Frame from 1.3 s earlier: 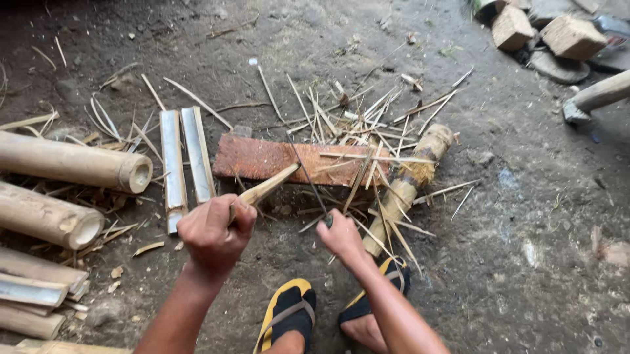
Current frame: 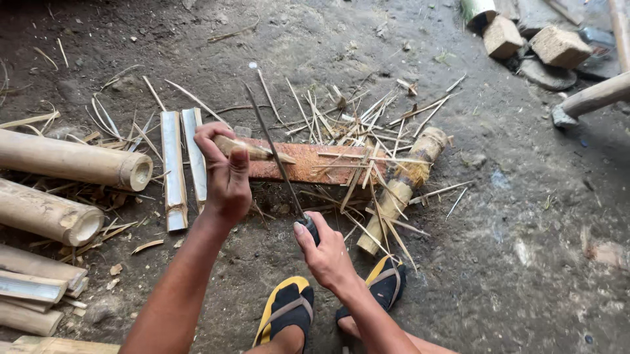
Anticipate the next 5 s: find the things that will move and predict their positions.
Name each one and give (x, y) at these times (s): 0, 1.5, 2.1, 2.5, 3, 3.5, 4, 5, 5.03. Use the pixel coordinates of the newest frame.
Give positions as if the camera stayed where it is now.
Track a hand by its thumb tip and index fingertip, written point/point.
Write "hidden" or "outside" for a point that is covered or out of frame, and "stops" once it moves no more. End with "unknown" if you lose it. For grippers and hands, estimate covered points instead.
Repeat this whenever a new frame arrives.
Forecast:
machete with black handle: (282, 169) (286, 161) (285, 158) (299, 180) (294, 178) (300, 192) (91, 347) (43, 349) (35, 351)
trimmed bamboo slat: (250, 150) (243, 141) (239, 145) (239, 149) (222, 148) (200, 157) outside outside outside
left hand: (237, 152)/(228, 137) (238, 137)/(231, 131) (238, 135)/(224, 128) (232, 128)/(215, 123) (213, 132)/(203, 127) (229, 144)/(229, 151) outside (109, 338)/(97, 336) (107, 339)/(96, 336)
right hand: (295, 233)/(299, 226) (302, 220)/(302, 219) (296, 215)/(301, 215) (302, 212)/(305, 217) (298, 216)/(302, 217) (302, 217)/(303, 226) (152, 352)/(160, 337) (120, 353)/(128, 324) (118, 352)/(126, 325)

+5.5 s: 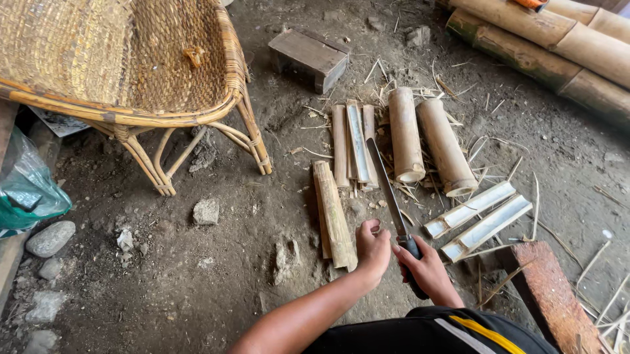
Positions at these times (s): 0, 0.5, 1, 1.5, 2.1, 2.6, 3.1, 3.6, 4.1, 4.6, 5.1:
machete with black handle: (392, 206) (455, 234) (488, 269) outside (589, 339) outside (582, 353) (584, 313) (590, 297) (584, 305) (595, 302)
split bamboo piece with white inside: (470, 209) (470, 209) (468, 230) (494, 228) (597, 281) (552, 313) (585, 337) (587, 320) (589, 310) (592, 308) (604, 317)
left hand: (385, 232)/(377, 223) (413, 247)/(415, 244) (451, 250)/(446, 234) (483, 265)/(476, 243) outside (579, 319)/(584, 304) (583, 340)/(594, 327) (597, 329)/(602, 314) (605, 314)/(616, 296) (612, 311)/(627, 296) (629, 322)/outside
right hand: (394, 245)/(398, 251) (439, 273)/(439, 278) (462, 291)/(462, 295) outside outside outside outside outside outside (532, 351)/outside outside

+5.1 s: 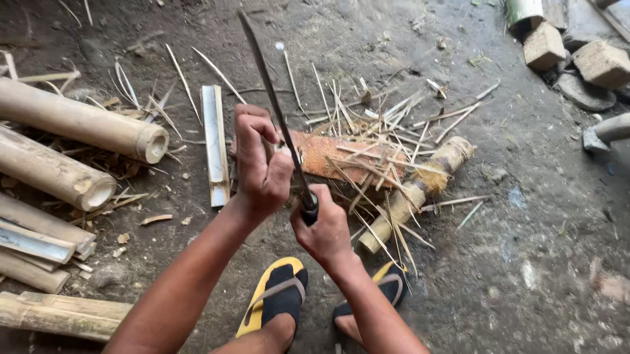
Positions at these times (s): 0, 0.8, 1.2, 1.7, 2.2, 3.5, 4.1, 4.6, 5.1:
machete with black handle: (282, 126) (305, 154) (310, 161) (297, 160) (294, 186) (304, 166) (349, 199) (313, 166) (294, 189)
split bamboo piece with white inside: (279, 151) (284, 152) (278, 153) (282, 163) (280, 164) (270, 157) (276, 148) (284, 167) (292, 175)
left hand: (278, 152)/(268, 142) (272, 148)/(264, 139) (257, 153)/(247, 146) (271, 162)/(256, 157) (261, 170)/(248, 166) (255, 157)/(245, 149) (251, 138)/(248, 124) (282, 180)/(264, 179) (297, 195)/(275, 187)
right hand: (300, 213)/(309, 203) (309, 200)/(321, 196) (303, 207)/(317, 198) (306, 232)/(317, 217) (295, 225)/(307, 210) (303, 212)/(313, 206) (336, 231)/(345, 230) (319, 239)/(331, 230) (312, 238)/(321, 226)

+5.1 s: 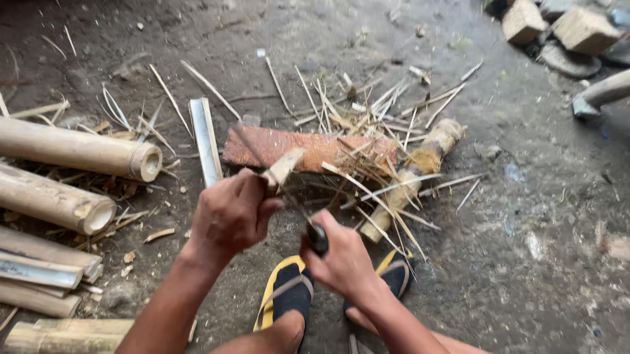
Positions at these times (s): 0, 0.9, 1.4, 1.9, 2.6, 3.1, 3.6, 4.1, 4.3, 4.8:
machete with black handle: (281, 189) (276, 146) (280, 144) (301, 136) (292, 156) (301, 135) (297, 147) (303, 174) (299, 178) (314, 195)
split bamboo piece with white inside: (274, 175) (255, 158) (256, 156) (265, 141) (264, 161) (256, 154) (251, 146) (251, 140) (257, 139) (255, 148)
left hand: (279, 194)/(259, 188) (261, 170)/(240, 173) (264, 159)/(241, 164) (264, 145)/(244, 152) (267, 165)/(249, 167) (240, 156)/(227, 163) (236, 137)/(223, 152) (239, 130)/(225, 139) (250, 122)/(237, 138) (242, 133)/(242, 124)
right hand: (303, 235)/(311, 222) (300, 220)/(308, 207) (303, 209)/(310, 201) (318, 207)/(328, 196) (305, 214)/(313, 203) (317, 204)/(327, 199) (305, 200)/(314, 189) (305, 207)/(312, 196) (294, 203)/(304, 195) (308, 239)/(315, 233)

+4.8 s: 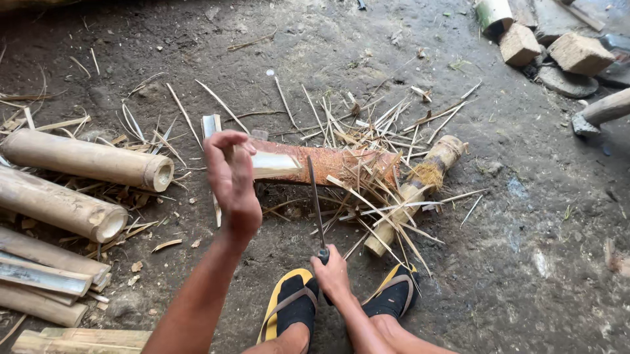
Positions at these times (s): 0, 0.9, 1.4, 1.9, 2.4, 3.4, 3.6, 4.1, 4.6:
machete with black handle: (318, 211) (302, 187) (300, 178) (294, 170) (289, 173) (301, 169) (285, 160) (294, 169) (317, 195)
split bamboo piece with white inside: (261, 163) (255, 179) (264, 174) (274, 181) (278, 180) (252, 149) (260, 152) (260, 154) (263, 224)
left hand: (249, 150)/(250, 141) (240, 184)/(231, 173) (261, 183)/(249, 169) (288, 192)/(268, 182) (280, 196)/(261, 185) (247, 146)/(235, 145) (259, 149)/(245, 147) (255, 150)/(241, 149) (284, 191)/(287, 192)
right hand: (312, 255)/(319, 250) (304, 224)/(314, 218) (311, 222)/(318, 214) (314, 241)/(320, 235) (300, 235)/(308, 228) (306, 218)/(313, 217) (305, 224)/(311, 219) (307, 230)/(315, 226) (316, 232)/(322, 236)

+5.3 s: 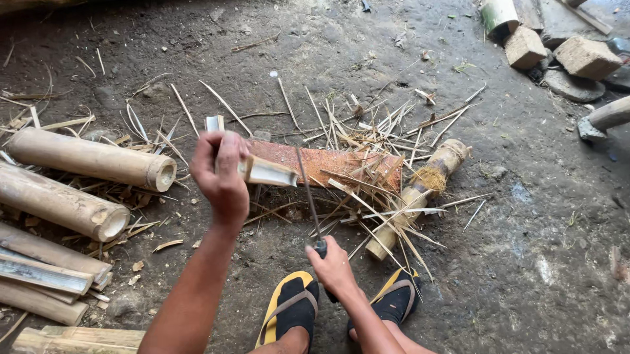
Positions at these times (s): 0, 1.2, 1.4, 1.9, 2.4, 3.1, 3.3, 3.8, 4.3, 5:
machete with black handle: (312, 206) (295, 197) (295, 192) (264, 183) (317, 209) (272, 227) (279, 236) (257, 187) (282, 189) (280, 172)
split bamboo piece with white inside: (254, 170) (251, 181) (248, 177) (248, 172) (258, 176) (262, 198) (258, 191) (257, 193) (252, 201) (251, 191)
left hand: (233, 144)/(235, 145) (210, 169)/(223, 177) (203, 167)/(217, 171) (213, 171)/(222, 175) (252, 182)/(241, 169) (247, 219)/(242, 213) (246, 210)/(242, 207) (248, 204)/(239, 200) (255, 217)/(244, 209) (245, 198)/(238, 200)
right hand: (309, 251)/(320, 249) (294, 222)/(304, 217) (296, 225)/(307, 225) (289, 238)/(296, 231) (316, 247)/(324, 251) (284, 266)/(292, 251) (288, 267)/(295, 251) (279, 264)/(289, 252) (290, 241)/(301, 228) (291, 232)/(301, 226)

